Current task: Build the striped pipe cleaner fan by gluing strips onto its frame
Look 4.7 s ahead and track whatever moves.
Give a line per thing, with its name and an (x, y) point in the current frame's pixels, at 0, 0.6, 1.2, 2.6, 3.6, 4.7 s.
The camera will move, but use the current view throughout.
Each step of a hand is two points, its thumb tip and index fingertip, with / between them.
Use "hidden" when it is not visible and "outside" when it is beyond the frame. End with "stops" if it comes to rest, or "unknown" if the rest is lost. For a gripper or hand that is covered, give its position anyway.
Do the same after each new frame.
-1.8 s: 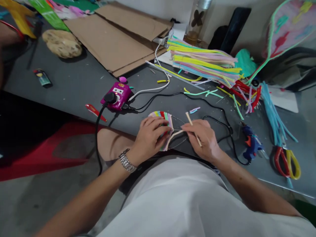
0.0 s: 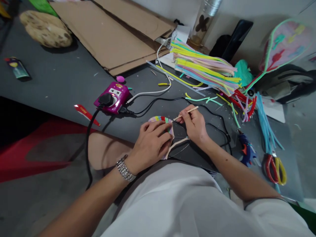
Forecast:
striped pipe cleaner fan: (166, 130) (166, 129) (165, 129) (160, 124) stops
wooden stick: (186, 113) (182, 115) (181, 115) (187, 149) (180, 137) (180, 138)
left hand: (170, 140)/(172, 139) (169, 141)/(172, 140) (170, 140)/(172, 140) (163, 147)/(165, 147) (163, 149)/(166, 147) (165, 151)/(166, 146)
right hand: (181, 109)/(181, 115) (178, 112)/(177, 119) (176, 112)/(177, 119) (183, 149)/(178, 151) (174, 136)/(172, 144) (171, 132)/(171, 133)

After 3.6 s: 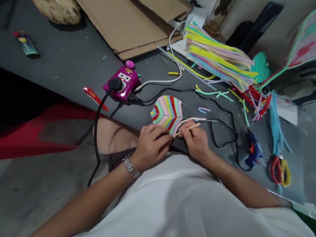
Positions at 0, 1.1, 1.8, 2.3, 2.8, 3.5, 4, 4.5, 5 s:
striped pipe cleaner fan: (168, 115) (168, 116) (191, 131) (185, 114) (192, 112) (193, 112) (193, 116) (198, 116) (225, 128)
wooden stick: (188, 129) (188, 130) (240, 126) (237, 124) (236, 124) (228, 144) (247, 149) (222, 137) hidden
cream pipe cleaner: (189, 120) hidden hidden (204, 142) (198, 142) (192, 146) (192, 147) (195, 145) (211, 156)
right hand: (183, 128)/(179, 135) (179, 123)/(178, 124) (218, 130)/(212, 134) (224, 120)/(225, 119) (219, 127)/(222, 119) (219, 143)/(217, 147) (238, 147)/(236, 144) (211, 141)/(209, 136) (249, 146)/(239, 141)

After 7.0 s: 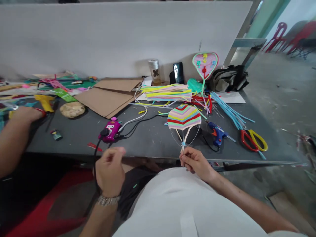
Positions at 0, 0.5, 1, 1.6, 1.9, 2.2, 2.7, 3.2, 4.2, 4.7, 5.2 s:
striped pipe cleaner fan: (184, 118) (177, 120) (177, 120) (178, 119) (178, 119) (176, 119) (177, 119) (174, 121) (171, 122) stops
cream pipe cleaner: (186, 136) (179, 140) (180, 140) (178, 140) (179, 139) (178, 139) (180, 139) (178, 140) (178, 142) (177, 143) (174, 144)
right hand: (180, 155)/(182, 158) (179, 160)/(180, 163) (180, 159)/(181, 162) (178, 160)/(180, 162) (180, 160)/(181, 162) (178, 161)/(180, 163) (180, 161)/(182, 163) (179, 162)/(179, 164) (182, 130)/(184, 128) (181, 126)/(183, 128) (179, 128)/(182, 132)

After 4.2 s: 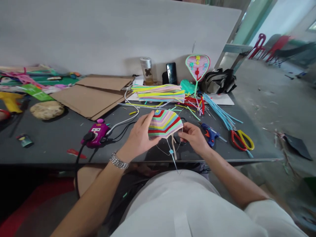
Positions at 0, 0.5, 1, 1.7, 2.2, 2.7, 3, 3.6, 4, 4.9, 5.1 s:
striped pipe cleaner fan: (165, 124) (165, 125) (167, 125) (164, 124) (160, 128) (154, 132) stops
wooden stick: hidden hidden hidden hidden (168, 138) (168, 138) (168, 138) (168, 138) (168, 138) (173, 135) (178, 125)
cream pipe cleaner: (174, 146) (173, 146) (169, 148) (168, 148) (163, 150) (162, 149) (159, 147) stops
left hand: (158, 135)/(156, 111) (157, 136)/(155, 112) (167, 135)/(161, 112) (167, 131)/(160, 112) (152, 121)/(157, 116) (144, 128)/(147, 120) (171, 155)/(173, 149) (158, 163)/(159, 174) (164, 167)/(162, 170) (132, 171)/(132, 178) (137, 167)/(136, 172)
right hand: (177, 133)/(179, 130) (176, 129)/(178, 131) (174, 131)/(177, 134) (177, 129)/(180, 132) (180, 133)/(180, 134) (186, 141)/(187, 138) (175, 155)/(173, 154) (173, 166)/(168, 162) (171, 169)/(166, 165) (176, 139)/(178, 140) (182, 130)/(183, 131)

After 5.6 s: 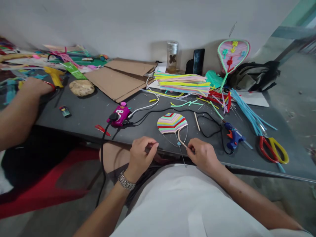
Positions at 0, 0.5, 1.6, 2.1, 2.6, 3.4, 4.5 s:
striped pipe cleaner fan: (172, 124) (173, 119) (165, 126) (168, 123) (165, 130) (162, 132) (169, 131)
cream pipe cleaner: (181, 140) (185, 131) (184, 130) (188, 126) (180, 136) hidden (183, 137)
left hand: (156, 144)/(156, 145) (172, 125)/(173, 124) (178, 120)/(175, 114) (168, 137)/(168, 139) (164, 149)/(164, 147) (150, 141)/(151, 140) (157, 139)/(161, 137)
right hand: (189, 148)/(190, 150) (200, 137)/(198, 140) (192, 141)/(190, 143) (198, 135)/(196, 137) (183, 138)/(183, 133) (164, 134)/(162, 138) (272, 121)/(269, 120)

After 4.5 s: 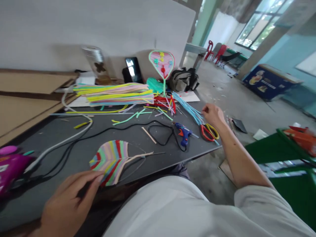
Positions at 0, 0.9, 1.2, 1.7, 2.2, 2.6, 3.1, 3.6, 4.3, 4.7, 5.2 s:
red and yellow scissors: (208, 130) (209, 139) (210, 143) (158, 179) (144, 183) (142, 185) (144, 186) (202, 135) (210, 134) stops
cream pipe cleaner: (138, 156) (138, 156) (138, 156) (138, 158) (136, 156) (136, 157) (133, 155) (124, 155) (148, 163) (140, 192) (132, 179)
left hand: (97, 180)/(103, 174) (100, 174)/(103, 172) (106, 169)/(109, 168) (120, 169)/(118, 174) (117, 172)/(115, 175) (117, 172)/(115, 176) (113, 172)/(111, 176) (109, 169)/(108, 169) (129, 168)/(129, 170) (120, 202)/(124, 206) (111, 199)/(113, 208)

